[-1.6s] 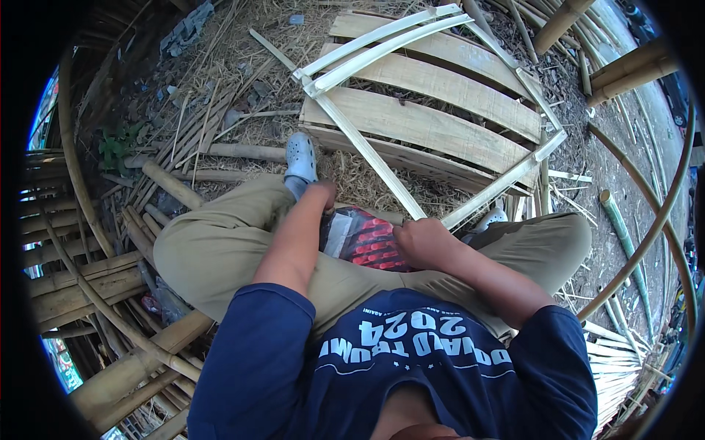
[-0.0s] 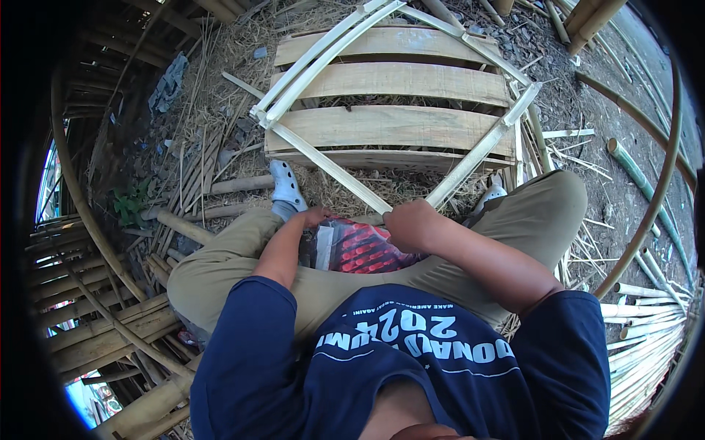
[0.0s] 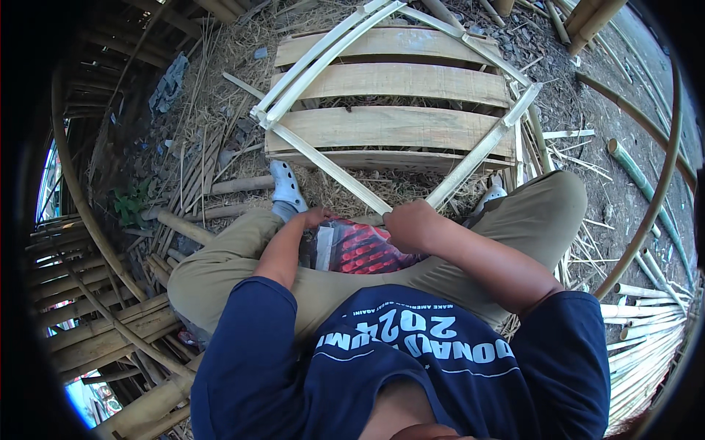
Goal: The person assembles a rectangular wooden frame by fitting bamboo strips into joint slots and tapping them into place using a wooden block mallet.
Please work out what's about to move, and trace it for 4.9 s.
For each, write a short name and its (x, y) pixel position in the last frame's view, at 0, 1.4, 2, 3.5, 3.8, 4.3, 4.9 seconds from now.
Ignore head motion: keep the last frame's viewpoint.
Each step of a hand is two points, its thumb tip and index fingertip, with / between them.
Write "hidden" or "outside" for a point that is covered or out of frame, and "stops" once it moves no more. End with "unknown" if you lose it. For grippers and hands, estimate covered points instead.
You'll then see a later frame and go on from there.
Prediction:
rectangular bamboo strip frame: (399, 108) (400, 107) (401, 84) stops
thick bamboo tube mallet: (363, 219) (361, 209) (302, 276) (498, 68) (478, 58) (324, 49) (294, 34)
left hand: (336, 226)/(340, 217) (331, 195)/(319, 189) (232, 210)/(224, 184) (341, 130)/(331, 104) (364, 116)/(356, 91) (386, 94)/(378, 70) (335, 101)/(308, 82)
right hand: (393, 243)/(400, 228) (404, 235)/(399, 228) (345, 220)/(345, 167) (491, 117)/(493, 120) (481, 113)/(488, 105) (371, 84)/(384, 68) (327, 56)/(345, 40)

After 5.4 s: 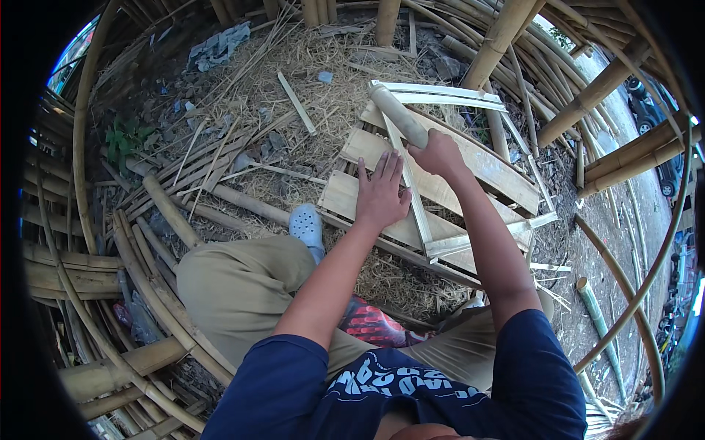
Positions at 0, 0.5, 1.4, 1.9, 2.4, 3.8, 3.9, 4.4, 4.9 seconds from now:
thick bamboo tube mallet: (402, 119) (409, 118) (403, 108) (406, 115) (405, 112) (405, 128) (408, 113) (420, 111) (439, 94)
left hand: (407, 189)/(399, 156) (410, 190)/(402, 157) (419, 208)/(426, 188) stops
right hand: (409, 149)/(428, 145) (410, 132)/(433, 126) (412, 135)/(433, 128) (414, 139)/(436, 136) (407, 143)/(428, 143) (419, 133)/(437, 142) (412, 137)/(428, 149) (424, 123)/(435, 143) (430, 126)/(445, 144)

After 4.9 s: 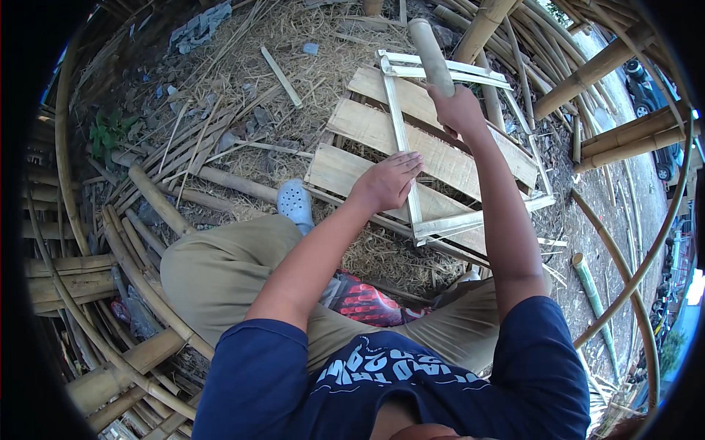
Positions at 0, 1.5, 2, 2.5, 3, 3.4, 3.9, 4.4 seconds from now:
rectangular bamboo strip frame: (463, 145) (464, 149) (468, 153) (490, 167) (521, 179) (530, 187) (538, 190) (538, 170)
thick bamboo tube mallet: (433, 62) (426, 88) (479, 152) (542, 158) (584, 194) (594, 213) (599, 231) (597, 228)
left hand: (410, 180)/(421, 163) (412, 182)/(421, 166) (408, 154)/(394, 123) (470, 150)/(468, 137) (533, 175)/(531, 156) (541, 182)/(538, 181) (527, 171)/(529, 173) (487, 116)/(490, 114)
right hand: (423, 95)/(440, 114) (428, 114)/(451, 119) (469, 181)/(482, 190) (519, 193)/(516, 197) (561, 212)/(550, 212) (575, 222)/(560, 221) (582, 234)/(570, 231) (574, 231)/(568, 235)

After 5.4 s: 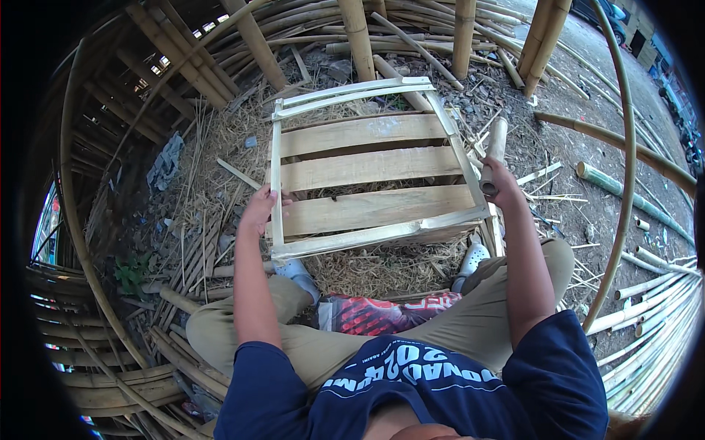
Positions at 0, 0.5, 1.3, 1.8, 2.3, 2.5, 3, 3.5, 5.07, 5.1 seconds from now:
rectangular bamboo strip frame: (372, 165) (364, 179) (357, 184) stops
thick bamboo tube mallet: (495, 154) (429, 151) (387, 193) (421, 153) (434, 136) (416, 119) (407, 91) (405, 125) (300, 145) (301, 146)
left hand: (275, 191)/(281, 188) (320, 156)/(319, 139) (320, 124)/(340, 106) (382, 162)/(371, 133) (400, 256)/(402, 203) (404, 234)/(409, 196) (369, 167)/(365, 146) (369, 163)/(365, 143) (314, 195)/(305, 181) (313, 195)/(305, 180)
right hand: (480, 158)/(480, 166) (435, 192)/(449, 187) (398, 228)/(414, 218) (426, 195)/(436, 192) (433, 166)/(448, 172) (415, 145)/(433, 145) (403, 122)/(424, 124) (400, 147)/(415, 148) (309, 169)/(325, 162) (310, 170)/(326, 164)

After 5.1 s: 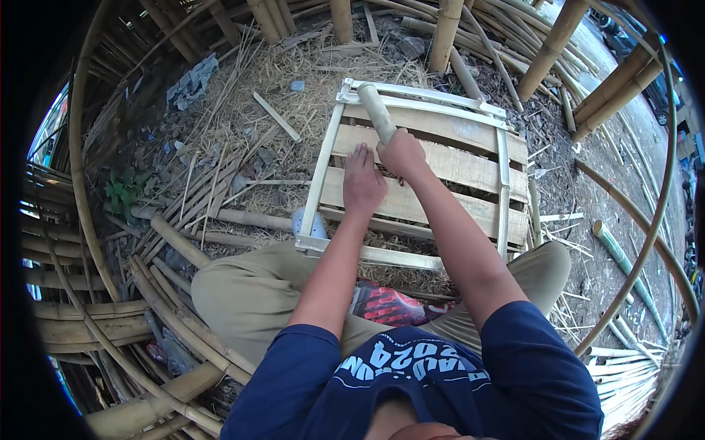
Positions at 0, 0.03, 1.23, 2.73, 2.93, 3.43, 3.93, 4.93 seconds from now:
rectangular bamboo strip frame: (414, 176) (414, 176) (414, 176) (414, 177) (417, 179) (439, 137) (453, 99) (424, 151)
thick bamboo tube mallet: (379, 117) (380, 119) (444, 131) (495, 200) (501, 195) (565, 170) (567, 164) (523, 181)
left hand: (376, 173)/(370, 155) (375, 173)/(371, 155) (372, 169)/(370, 155) (317, 185)/(302, 188) (317, 195)/(302, 192) (314, 139)/(316, 139) (314, 123)/(314, 109) (312, 155)/(317, 148)
right hand: (381, 146)/(398, 144) (382, 147)/(398, 146) (439, 164)/(450, 163) (490, 217)/(492, 223) (495, 217)/(497, 221) (553, 184)/(544, 186) (551, 188)/(547, 180) (514, 202)/(512, 203)

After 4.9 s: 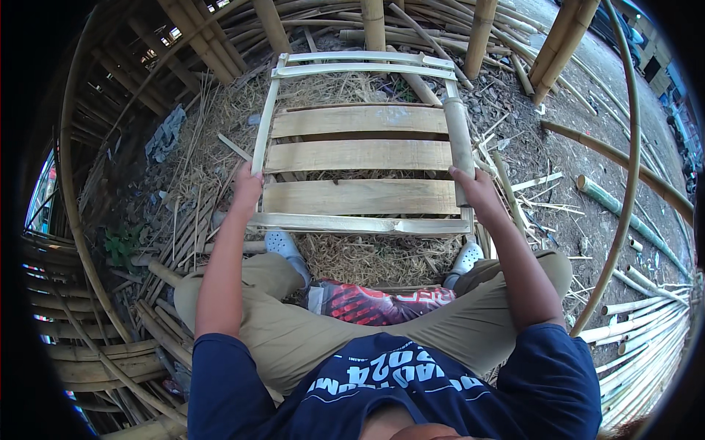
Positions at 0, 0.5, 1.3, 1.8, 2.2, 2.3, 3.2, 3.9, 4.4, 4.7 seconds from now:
rectangular bamboo strip frame: (361, 145) (365, 166) (371, 162) stops
thick bamboo tube mallet: (459, 146) (435, 172) (542, 141) (542, 147) (545, 149) (544, 148) (545, 154) (604, 138) (595, 117) (573, 106)
loose flat bamboo strip: hidden (487, 163) (487, 163) (487, 163) (457, 152) (453, 151) (459, 158) (519, 88) (414, 93) (384, 114)
left hand: (260, 173)/(264, 166) (264, 187)/(265, 181) (397, 157)/(408, 146) (484, 165)/(485, 164) (475, 176)/(474, 175) (465, 175)/(464, 171) (478, 169)/(478, 169) (555, 128)/(561, 130) (449, 107)/(466, 102) (433, 123)/(452, 119)
right hand: (452, 169)/(457, 172) (433, 199)/(444, 205) (544, 178)/(552, 174) (543, 176)/(551, 179) (550, 176)/(555, 182) (548, 175)/(553, 181) (546, 174)/(552, 182) (588, 134)/(594, 150) (577, 129)/(584, 143) (558, 127)/(567, 139)

